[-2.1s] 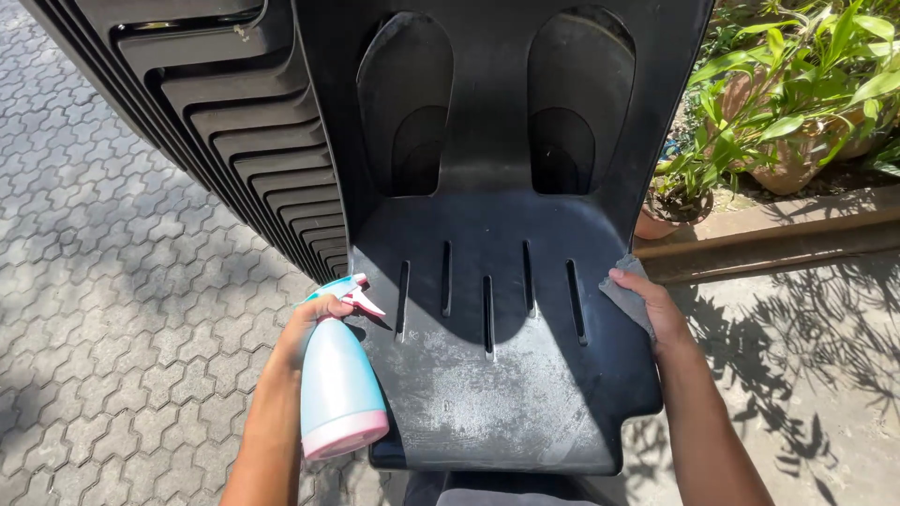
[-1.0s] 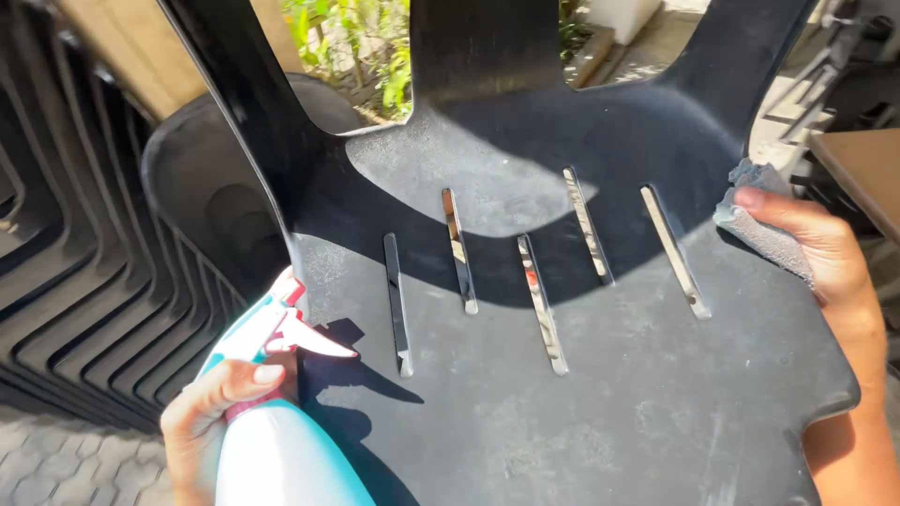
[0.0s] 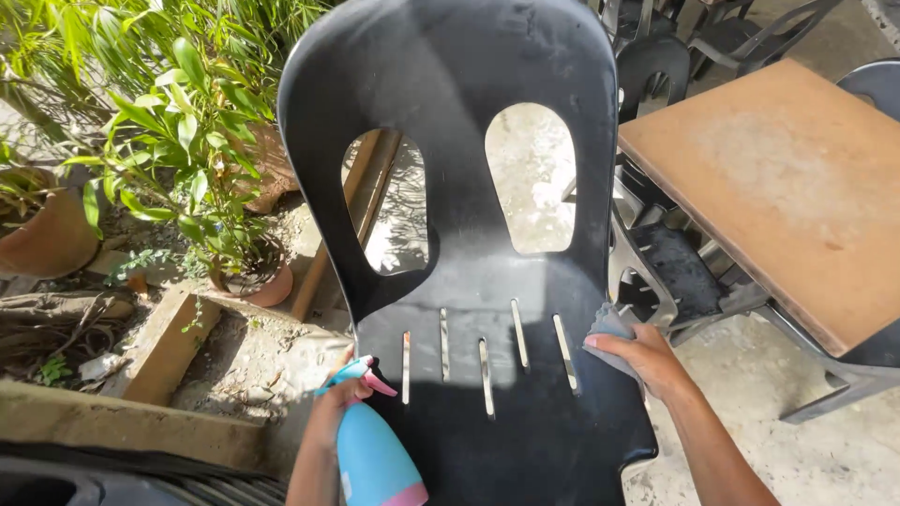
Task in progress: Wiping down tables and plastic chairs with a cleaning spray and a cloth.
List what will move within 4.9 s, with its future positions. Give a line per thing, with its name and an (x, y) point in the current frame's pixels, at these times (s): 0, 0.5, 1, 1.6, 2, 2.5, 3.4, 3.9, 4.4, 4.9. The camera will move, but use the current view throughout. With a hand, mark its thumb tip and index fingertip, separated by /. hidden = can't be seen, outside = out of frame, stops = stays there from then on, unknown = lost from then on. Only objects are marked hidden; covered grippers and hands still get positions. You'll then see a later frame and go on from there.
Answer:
black plastic chair: (471, 274) (435, 235) (433, 219) (431, 232) (413, 176) (415, 206) (404, 273) (408, 295) (410, 295) (403, 279)
blue and pink spray bottle: (373, 447) (371, 345) (385, 281) (373, 271) (364, 202) (358, 240) (295, 304) (330, 302) stops
gray cleaning cloth: (613, 337) (532, 271) (495, 251) (489, 243) (461, 135) (479, 169) (465, 282) (449, 324) (451, 320) (456, 296)
left hand: (358, 383)/(360, 349) (361, 300)/(356, 280) (379, 258)/(370, 246) (367, 260)/(367, 249) (359, 185)/(361, 180) (351, 219)/(351, 208) (303, 302)/(333, 283) (360, 309)/(375, 307) (369, 324)/(383, 319) (371, 317)/(385, 311)
right hand: (593, 343)/(593, 341) (518, 274)/(517, 271) (485, 249)/(490, 248) (493, 233)/(490, 237) (458, 129)/(459, 139) (468, 167)/(471, 177) (454, 283)/(459, 282) (446, 341)/(458, 308) (445, 328)/(456, 318) (459, 293)/(460, 287)

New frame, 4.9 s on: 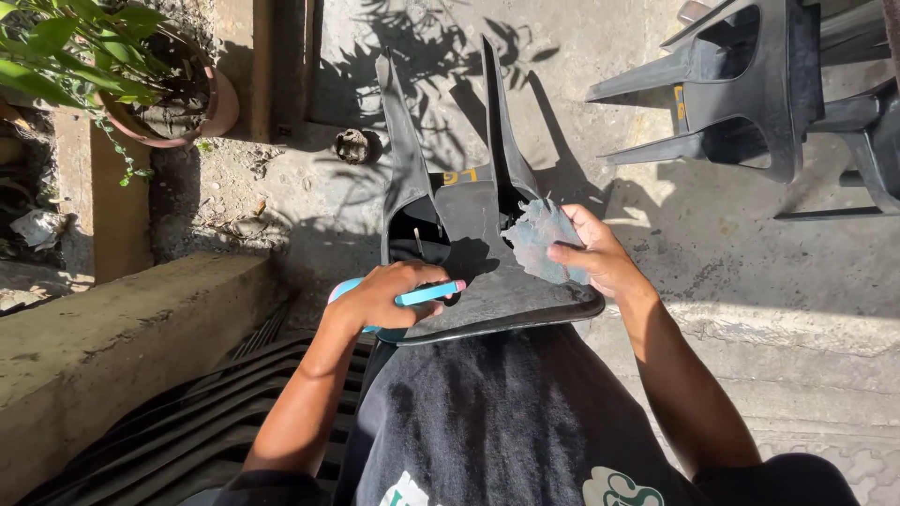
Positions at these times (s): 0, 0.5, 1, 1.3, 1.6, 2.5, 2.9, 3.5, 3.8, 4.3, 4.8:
black plastic chair: (471, 236) (473, 232) (467, 222) (468, 240) (460, 217) (497, 225) (489, 218) (459, 233) (440, 234) (420, 246) (412, 234)
blue and pink spray bottle: (374, 304) (374, 300) (340, 298) (347, 291) (351, 298) (428, 274) (436, 273) (298, 399) (287, 410) (269, 385) (278, 379)
gray cleaning cloth: (543, 240) (556, 223) (488, 258) (476, 319) (448, 245) (528, 319) (558, 261) (461, 277) (420, 281) (375, 315) (369, 311)
left hand: (438, 314)/(452, 293) (440, 310)/(452, 289) (441, 312)/(431, 301) (437, 296)/(429, 282) (432, 296)/(427, 282) (501, 302)/(504, 275) (523, 295)/(515, 281) (393, 367)/(387, 352) (380, 376)/(373, 362) (341, 352)/(344, 341) (335, 332)/(334, 325)
right hand: (549, 242)/(545, 218) (596, 204)/(570, 199) (501, 270)/(486, 247) (499, 341)/(474, 335) (458, 278)/(444, 259) (552, 340)/(537, 347) (567, 279)/(557, 254) (481, 293)/(460, 290) (438, 296)/(422, 295) (388, 354)/(382, 347) (375, 334)/(364, 324)

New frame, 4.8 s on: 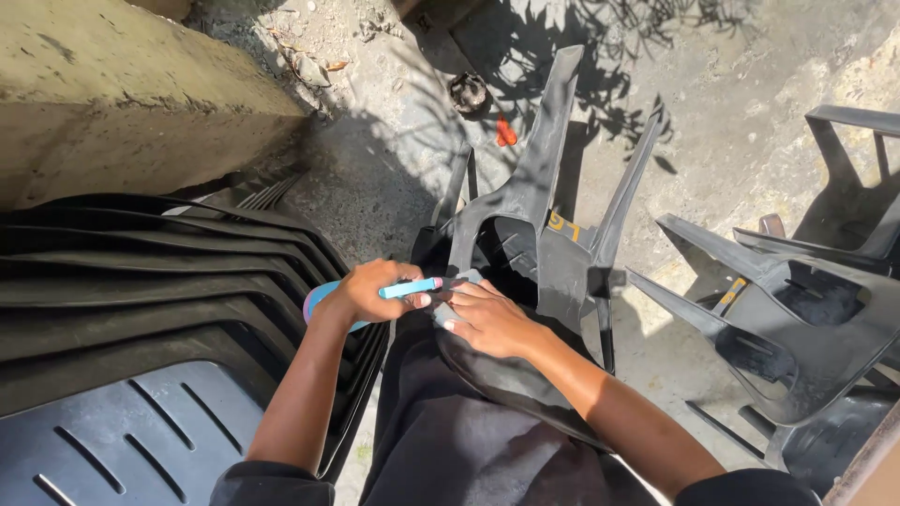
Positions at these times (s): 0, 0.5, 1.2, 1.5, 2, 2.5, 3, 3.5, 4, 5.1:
black plastic chair: (560, 274) (538, 255) (539, 249) (542, 262) (546, 259) (541, 258) (536, 241) (537, 255) (563, 267) (570, 293)
blue and pink spray bottle: (337, 301) (365, 280) (417, 233) (407, 221) (432, 196) (461, 160) (484, 136) (451, 162) (468, 224) (494, 250)
gray cleaning cloth: (456, 298) (459, 212) (467, 209) (496, 212) (524, 163) (530, 143) (560, 67) (523, 164) (610, 273) (571, 242)
left hand: (428, 302)/(420, 288) (401, 254)/(397, 251) (455, 220)/(449, 222) (483, 219)/(470, 214) (496, 197)/(487, 189) (526, 154)/(517, 150) (539, 112)/(530, 106) (493, 143)/(485, 140) (525, 242)/(530, 231) (552, 270)/(547, 256)
right hand: (452, 326)/(439, 303) (442, 258)/(440, 253) (472, 235)/(469, 221) (485, 246)/(482, 228) (524, 210)/(517, 180) (503, 179)/(521, 156) (533, 99)/(553, 73) (508, 202)/(510, 169) (613, 310)/(615, 288) (553, 269)/(564, 246)

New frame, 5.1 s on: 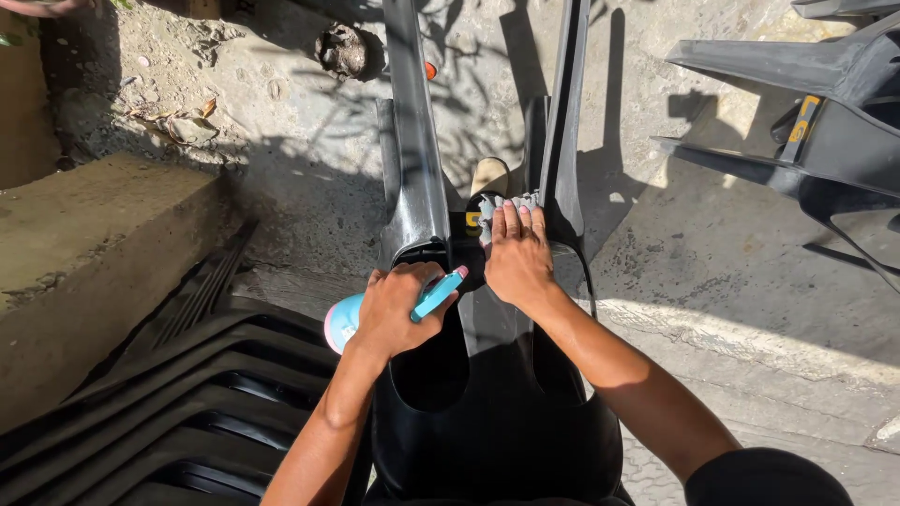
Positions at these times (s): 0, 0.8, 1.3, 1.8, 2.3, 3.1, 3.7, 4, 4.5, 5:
black plastic chair: (492, 316) (521, 273) (526, 304) (554, 270) (547, 245) (563, 190) (541, 233) (549, 268) (571, 311) (548, 345)
blue and pink spray bottle: (359, 319) (400, 305) (439, 291) (485, 231) (550, 100) (550, 42) (548, 47) (553, 95) (559, 313) (548, 434)
gray cleaning cloth: (503, 209) (490, 317) (603, 193) (579, 154) (569, 161) outside (580, 50) (582, 172) (616, 328) (599, 289)
left hand: (453, 300)/(444, 278) (494, 287)/(482, 269) (530, 273)/(514, 262) (556, 205)/(541, 189) (571, 91)/(564, 67) (569, 24)/(550, 7) (562, 47)/(546, 5) (560, 92)/(561, 43) (570, 269)/(583, 233) (542, 427)/(554, 411)
right hand: (494, 256)/(498, 218) (504, 329)/(497, 310) (615, 215)/(603, 206) (552, 199)/(557, 166) (548, 191)/(553, 160) outside (566, 89)/(559, 61) (584, 217)/(571, 195) (644, 334)/(625, 304) (620, 321)/(607, 295)

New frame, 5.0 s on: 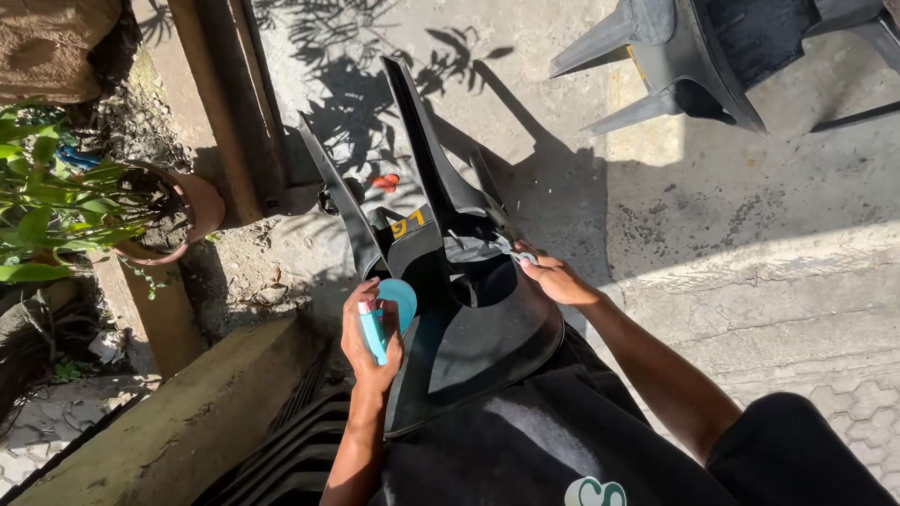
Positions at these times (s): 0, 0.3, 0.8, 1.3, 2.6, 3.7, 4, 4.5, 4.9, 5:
black plastic chair: (436, 288) (427, 287) (413, 273) (408, 268) (381, 203) outside outside outside outside outside
blue and pink spray bottle: (388, 312) (330, 365) (294, 391) (308, 438) (288, 327) outside outside outside hidden hidden
gray cleaning cloth: (503, 249) (511, 308) (369, 398) (364, 383) (438, 163) outside outside outside hidden hidden
left hand: (390, 313)/(375, 294) (331, 360)/(307, 353) (286, 379)/(258, 376) (336, 414)/(319, 378) (265, 299)/(245, 282) outside outside unknown
right hand: (526, 263)/(519, 251) (534, 334)/(513, 317) (375, 426)/(386, 414) (383, 390)/(404, 372) (436, 189)/(456, 153) outside outside outside unknown

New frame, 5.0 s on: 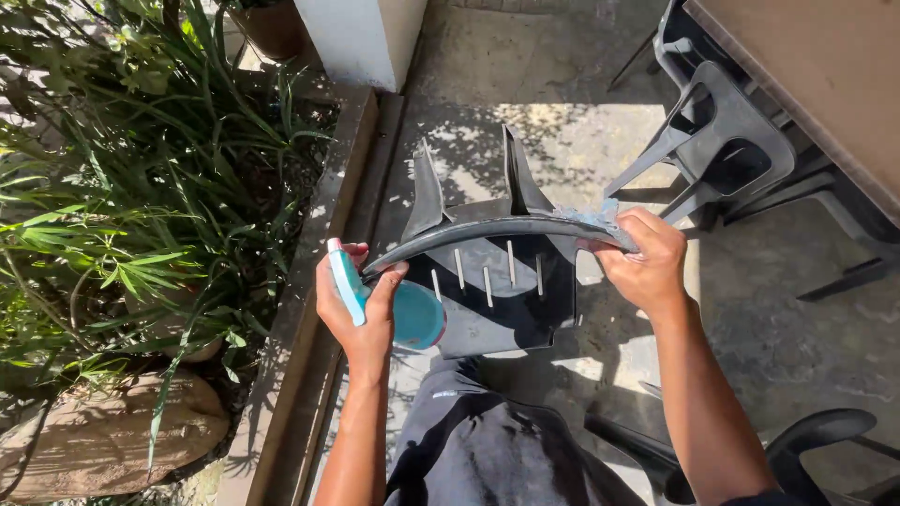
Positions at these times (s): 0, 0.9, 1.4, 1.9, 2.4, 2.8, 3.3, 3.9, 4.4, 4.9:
black plastic chair: (485, 253) (476, 89) (466, 56) (426, 55) (426, 55) hidden hidden hidden hidden hidden
blue and pink spray bottle: (404, 309) (442, 94) (459, 29) (466, 16) (563, 63) (740, 133) (789, 153) (792, 297) outside outside
gray cleaning cloth: (596, 219) outside outside outside outside (673, 150) (738, 216) (787, 395) outside outside
left hand: (401, 269)/(360, 251) (422, 71)/(400, 78) (436, 19)/(423, 37) (436, 7)/(424, 18) (532, 64)/(524, 82) (740, 153)/(745, 177) (825, 176)/(839, 200) (841, 331)/(854, 351) outside outside
right hand: (592, 242)/(608, 229) outside outside outside outside/(486, 8) (660, 134)/(674, 191) (721, 214)/(762, 261) (777, 431)/(842, 473) outside outside

